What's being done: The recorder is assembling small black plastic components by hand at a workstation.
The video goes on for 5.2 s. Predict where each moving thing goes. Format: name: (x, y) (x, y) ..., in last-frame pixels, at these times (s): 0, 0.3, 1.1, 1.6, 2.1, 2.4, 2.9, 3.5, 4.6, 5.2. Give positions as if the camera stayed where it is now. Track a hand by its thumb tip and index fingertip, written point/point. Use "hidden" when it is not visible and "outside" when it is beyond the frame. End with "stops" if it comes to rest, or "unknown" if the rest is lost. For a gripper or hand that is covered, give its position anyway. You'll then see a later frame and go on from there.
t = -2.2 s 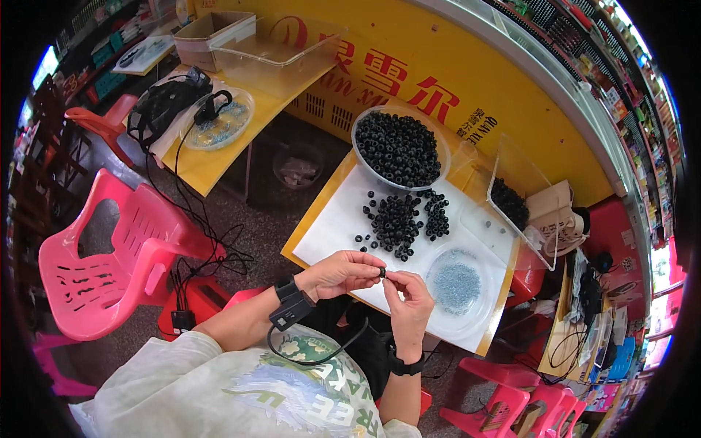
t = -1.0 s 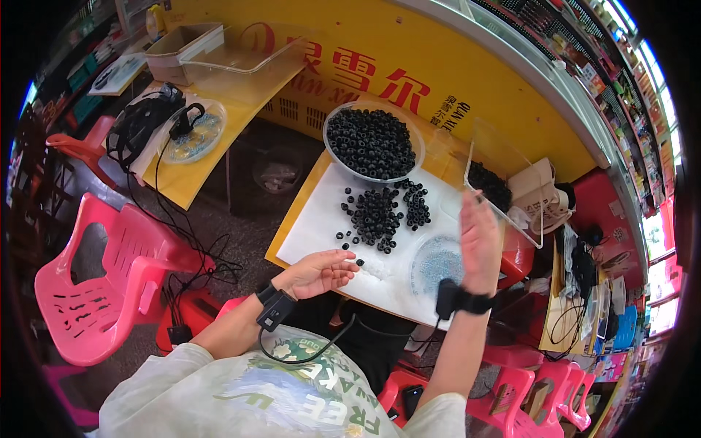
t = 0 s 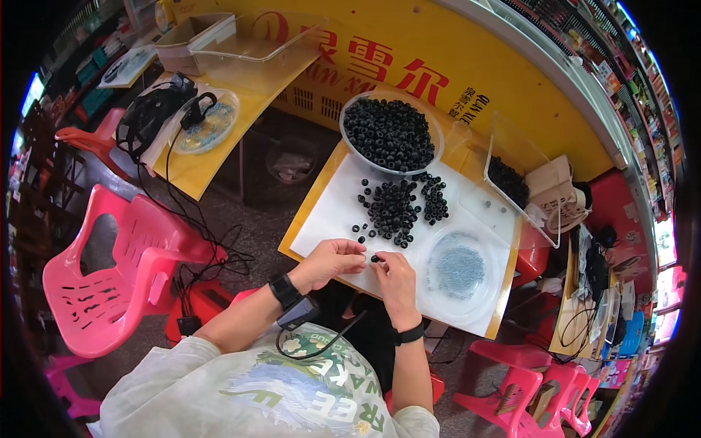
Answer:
black plastic ring: (376, 258) (374, 257) (369, 254) (368, 258) (401, 273) (412, 276) (404, 275) hidden hidden hidden
left hand: (360, 257)/(364, 252) (365, 262)/(366, 259) (360, 254)/(368, 247) (360, 254)/(367, 252) (392, 270)/(400, 266) (403, 273)/(412, 268) (399, 275)/(406, 271) (397, 275)/(400, 276) (381, 262)/(383, 264) (397, 277)/(402, 278)
right hand: (374, 266)/(379, 255) (370, 270)/(372, 262) (442, 291)/(444, 284) (458, 302)/(461, 296) (457, 297)/(462, 289) (420, 286)/(429, 276) (408, 281)/(411, 276) (406, 282)/(409, 275) (446, 306)/(450, 301) (406, 286)/(410, 277)

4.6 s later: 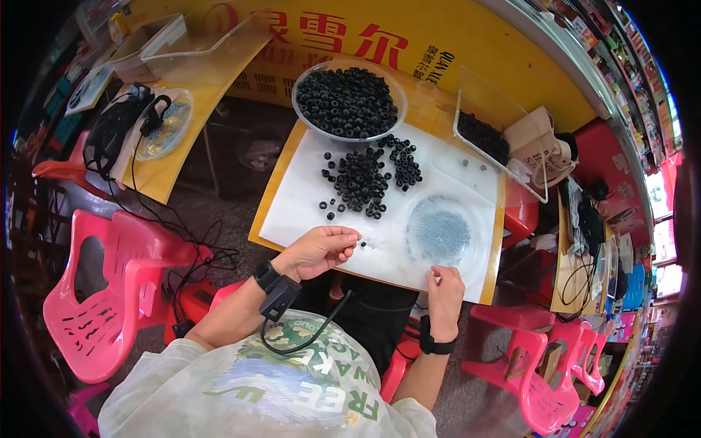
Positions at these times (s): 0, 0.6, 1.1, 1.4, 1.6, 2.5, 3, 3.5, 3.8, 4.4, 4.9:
black plastic ring: hidden hidden (371, 254) (358, 251) (345, 241) (357, 241) (356, 245) (352, 262) (349, 269) hidden hidden
left hand: (353, 237)/(357, 239) (372, 251)/(378, 252) (363, 252)/(374, 247) (351, 250)/(359, 244) (338, 242)/(344, 235) (347, 239)/(357, 231) (348, 243)/(360, 237) (347, 258)/(360, 241) (344, 267)/(360, 249) (338, 277)/(356, 261) (317, 214)/(323, 212)
right hand: (433, 276)/(436, 269) (382, 259)/(385, 250) (380, 259)/(382, 251) (366, 261)/(366, 249) (385, 249)/(385, 240) (369, 252)/(372, 243) (359, 255)/(362, 246) (347, 271)/(350, 252) (345, 280)/(346, 259) (339, 285)/(339, 269) (470, 173)/(466, 154)

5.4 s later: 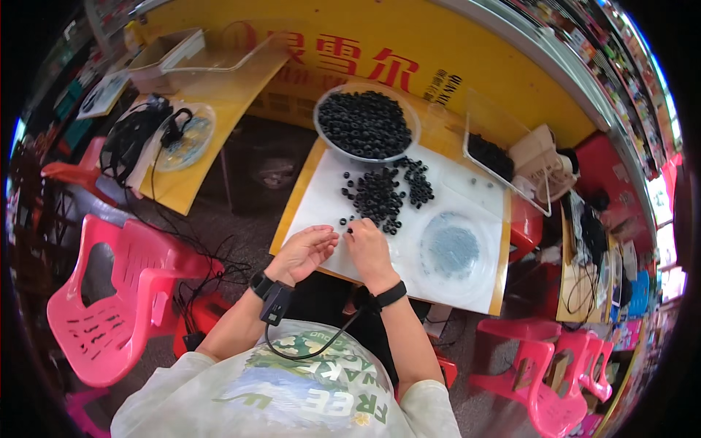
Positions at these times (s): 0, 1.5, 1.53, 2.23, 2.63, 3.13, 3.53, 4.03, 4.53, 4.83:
black plastic ring: (349, 230) (372, 268) (372, 269) (341, 247) (335, 241) (353, 239) (354, 246) (345, 269) (356, 263) hidden
left hand: (326, 230)/(330, 229) (366, 267)/(374, 262) (366, 268)/(374, 263) (334, 245)/(343, 241) (329, 240)/(336, 236) (345, 240)/(350, 233) (348, 245)/(354, 238) (341, 269)/(351, 253) (345, 262)/(358, 262) (347, 255)/(360, 258)
right hand: (346, 236)/(349, 227) (377, 276)/(382, 271) (376, 277)/(382, 272) (354, 218)/(354, 215) (355, 216)/(356, 212) (358, 248)/(359, 240) (355, 254)/(359, 252) (345, 279)/(344, 259) (359, 273)/(356, 260) (477, 177)/(470, 164)

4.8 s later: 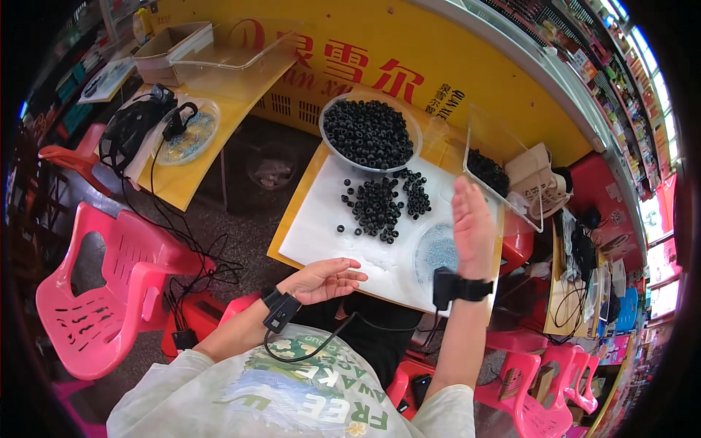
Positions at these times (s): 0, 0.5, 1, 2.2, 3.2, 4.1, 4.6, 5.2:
black plastic ring: hidden hidden (386, 239) (356, 260) (347, 252) (358, 257) stops
left hand: (344, 261)/(357, 265) (342, 254)/(350, 252) (348, 253)/(353, 252) (351, 260)/(353, 257) (342, 249)/(343, 249) (351, 253)/(357, 251) (357, 259)/(364, 258) (355, 258)/(362, 257)
right hand: (477, 193)/(470, 180) (376, 246)/(379, 239) (383, 248)/(389, 238) (367, 268)/(370, 264) (370, 271)/(372, 266) (414, 272)/(416, 270) (367, 272)/(371, 266) (363, 270)/(369, 266)

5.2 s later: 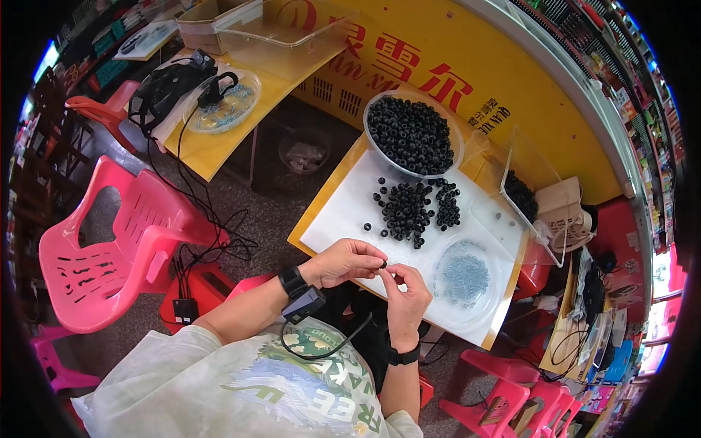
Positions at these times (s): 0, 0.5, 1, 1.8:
right hand: (384, 273)/(391, 271) (411, 271)/(413, 266) (402, 272)/(404, 265) (388, 273)/(393, 267)

